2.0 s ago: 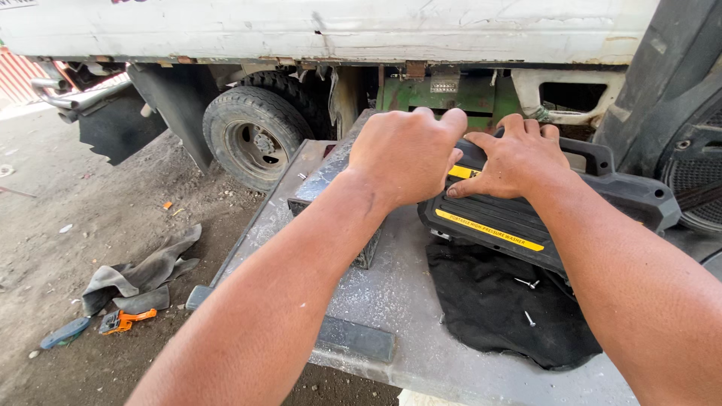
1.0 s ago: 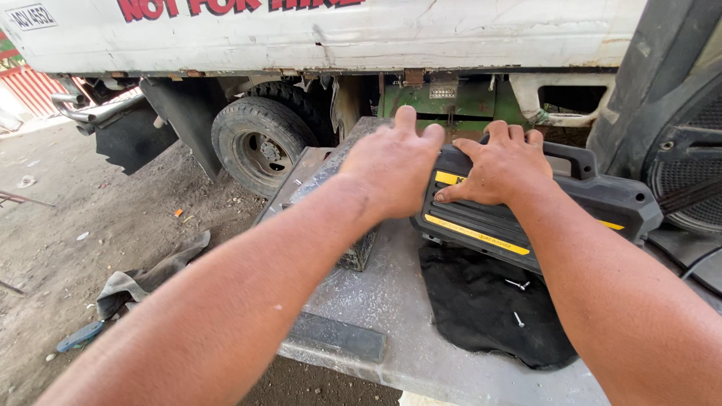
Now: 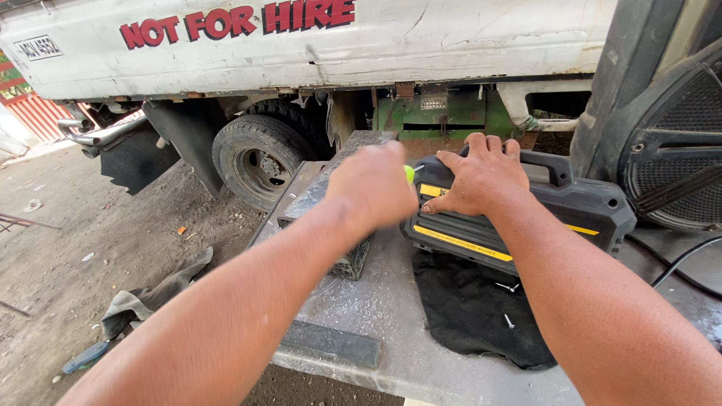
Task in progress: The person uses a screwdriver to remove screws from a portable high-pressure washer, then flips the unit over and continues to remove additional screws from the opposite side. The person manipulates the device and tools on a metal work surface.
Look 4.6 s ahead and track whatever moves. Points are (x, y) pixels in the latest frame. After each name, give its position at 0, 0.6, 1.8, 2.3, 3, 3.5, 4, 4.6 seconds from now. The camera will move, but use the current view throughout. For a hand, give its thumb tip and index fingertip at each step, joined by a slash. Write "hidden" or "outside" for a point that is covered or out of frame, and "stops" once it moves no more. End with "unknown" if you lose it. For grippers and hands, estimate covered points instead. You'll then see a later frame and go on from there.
green and black screwdriver: (407, 174) (410, 173) (403, 170) (403, 175) (398, 181) stops
left hand: (404, 183)/(390, 165) (399, 201)/(393, 170) (391, 167)/(388, 178) (393, 185)/(390, 180) (394, 187)/(383, 201) (378, 177)/(380, 193) (384, 186)/(369, 202) (385, 184)/(374, 201)

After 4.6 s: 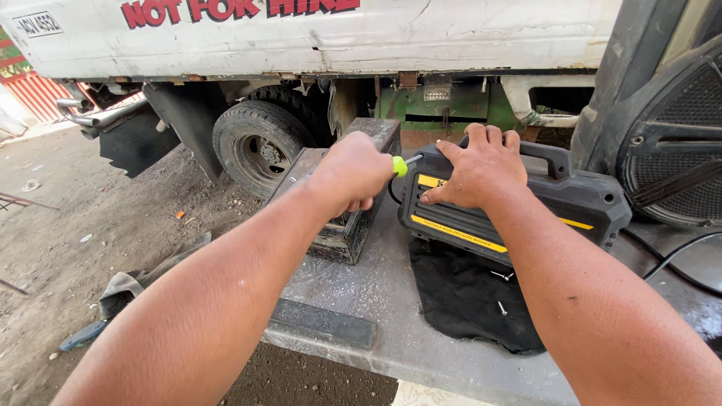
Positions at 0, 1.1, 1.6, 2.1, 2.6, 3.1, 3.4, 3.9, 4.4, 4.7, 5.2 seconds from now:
green and black screwdriver: (397, 166) (396, 163) (392, 165) (392, 164) (389, 171) (388, 167) (393, 166) (387, 169) (383, 175) (390, 170) (356, 118)
left hand: (386, 173)/(375, 190) (398, 146)/(387, 154) (385, 165)/(365, 164) (392, 174)/(370, 164) (372, 209)/(381, 177) (380, 199)/(373, 176) (398, 185)/(384, 152) (394, 187)/(357, 164) (389, 194)/(364, 162) (385, 176)/(364, 186) (339, 120)/(336, 127)
right hand: (421, 206)/(440, 145) (424, 200)/(440, 138) (422, 203)/(439, 141) (422, 204)/(439, 143) (422, 203)/(439, 141) (423, 202)/(440, 140) (423, 202)/(441, 139) (423, 202)/(441, 141) (424, 203)/(441, 141) (424, 204)/(442, 144) (428, 203)/(452, 137)

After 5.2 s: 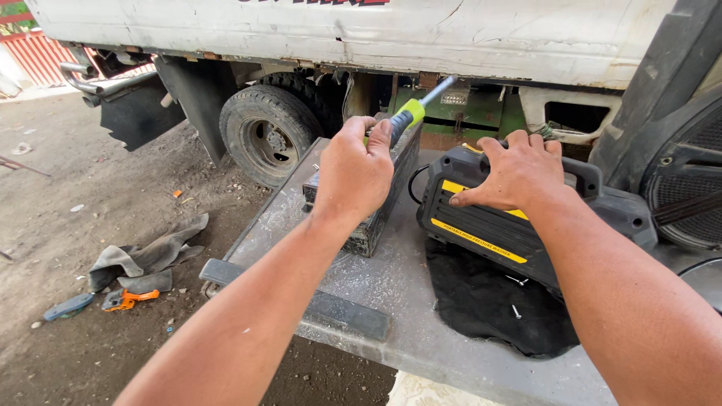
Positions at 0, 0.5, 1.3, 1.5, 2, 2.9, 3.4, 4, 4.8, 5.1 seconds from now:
black and yellow pressure washer: (532, 220) (546, 227) (574, 220) (561, 222) (576, 249) (578, 239) (581, 238) (561, 246) (569, 256) (568, 254)
green and black screwdriver: (410, 114) (428, 147) (486, 135) (470, 148) (455, 169) (431, 210) (439, 238) hidden hidden hidden
left hand: (385, 115)/(376, 122) (420, 164)/(417, 163) (465, 163)/(457, 154) (470, 188)/(456, 172) (453, 193)/(443, 190) (419, 218)/(423, 217) (426, 187)/(423, 203) (551, 168)/(551, 167) (580, 173)/(553, 190) (583, 182)/(560, 189)
right hand: (452, 209)/(481, 145) (508, 203)/(533, 147) (534, 198)/(571, 134) (520, 200)/(558, 137) (503, 238)/(526, 169) (517, 223)/(585, 154) (520, 219)/(585, 156) (596, 204)/(609, 180) (613, 205)/(626, 190) (615, 209)/(640, 182)

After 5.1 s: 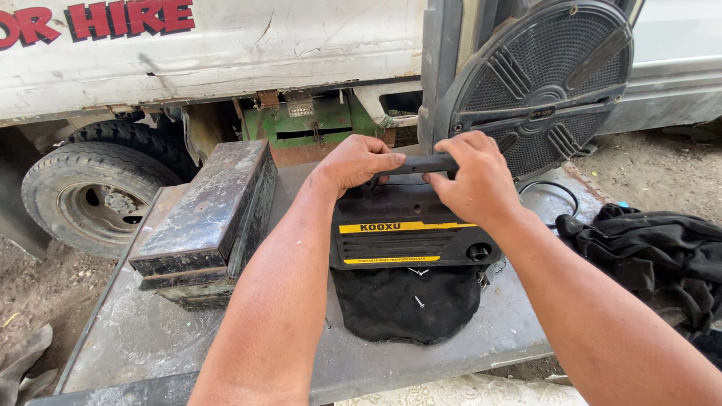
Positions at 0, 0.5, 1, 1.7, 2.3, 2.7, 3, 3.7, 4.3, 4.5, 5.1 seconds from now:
black and yellow pressure washer: (415, 223) (423, 211) (411, 209) (414, 206) (415, 208) (406, 211) (408, 210) (400, 212) (406, 213) stops
green and black screwdriver: hidden hidden hidden hidden hidden hidden hidden (296, 215) (332, 154) (372, 167) (357, 219)
left hand: (405, 161)/(394, 171) (404, 153)/(382, 150) (335, 173)/(314, 182) (347, 194)/(330, 196) (343, 197)/(337, 218) (336, 203)/(328, 225) (310, 210)/(302, 224) (279, 223)/(266, 221) (301, 112)/(292, 118) (354, 137)/(339, 132) (359, 215)/(338, 189)
right hand: (432, 176)/(440, 150) (458, 186)/(504, 157) (463, 180)/(495, 157) (476, 173)/(493, 192) (481, 174)/(491, 191) (476, 173)/(492, 195) (474, 176)/(493, 194) (404, 211)/(428, 163) (391, 206)/(404, 148) (389, 194)/(395, 184) (392, 216)/(414, 174)

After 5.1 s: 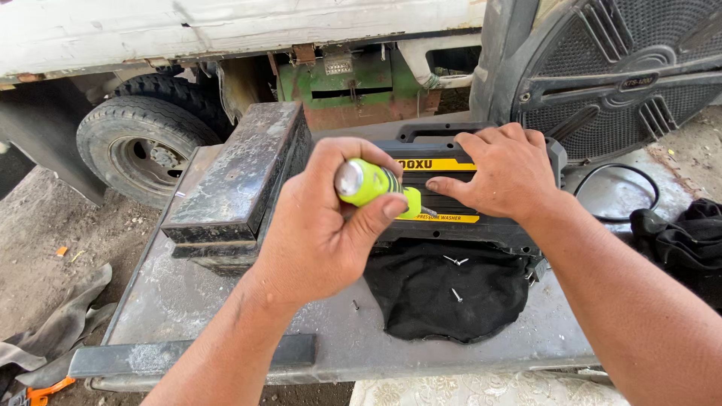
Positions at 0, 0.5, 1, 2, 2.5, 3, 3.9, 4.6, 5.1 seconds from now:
black and yellow pressure washer: (453, 189) (454, 185) (453, 185) (450, 184) (447, 189) (455, 184) (455, 184) (445, 184) (437, 186)
green and black screwdriver: (397, 198) (405, 180) (435, 223) (440, 197) (449, 163) (441, 156) (442, 161) (347, 154) (344, 168)
left hand: (401, 196)/(377, 161) (426, 165)/(401, 138) (464, 245)/(448, 195) (474, 223)/(450, 183) (481, 167)/(460, 137) (471, 166)/(458, 106) (476, 171)/(432, 132) (367, 143)/(342, 121) (364, 163)/(341, 137)
right hand: (433, 190)/(463, 143) (430, 180)/(460, 140) (427, 181)/(461, 136) (443, 227)/(437, 161) (424, 206)/(419, 183) (424, 206)/(424, 184) (430, 216)/(428, 191) (423, 227)/(411, 137) (421, 221)/(399, 141)

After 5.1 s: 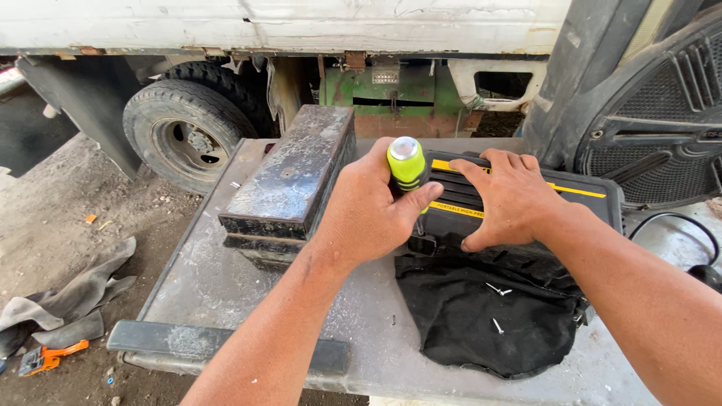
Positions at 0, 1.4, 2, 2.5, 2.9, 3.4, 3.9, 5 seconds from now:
green and black screwdriver: (413, 189) (439, 206) (430, 196) (437, 195) (429, 195) (429, 198) (430, 186) (429, 183)
left hand: (437, 188)/(413, 156) (454, 204)/(461, 153) (448, 180)/(416, 155) (454, 188)/(447, 158) (463, 159)/(456, 135) (443, 194)/(458, 160) (448, 184)/(446, 142) (464, 172)/(434, 143)
right hand: (470, 249)/(456, 161) (463, 253)/(456, 164) (465, 255)/(457, 164) (468, 258)/(455, 161) (442, 247)/(441, 163) (416, 229)/(415, 212) (426, 214)/(423, 193) (414, 215)/(432, 171)

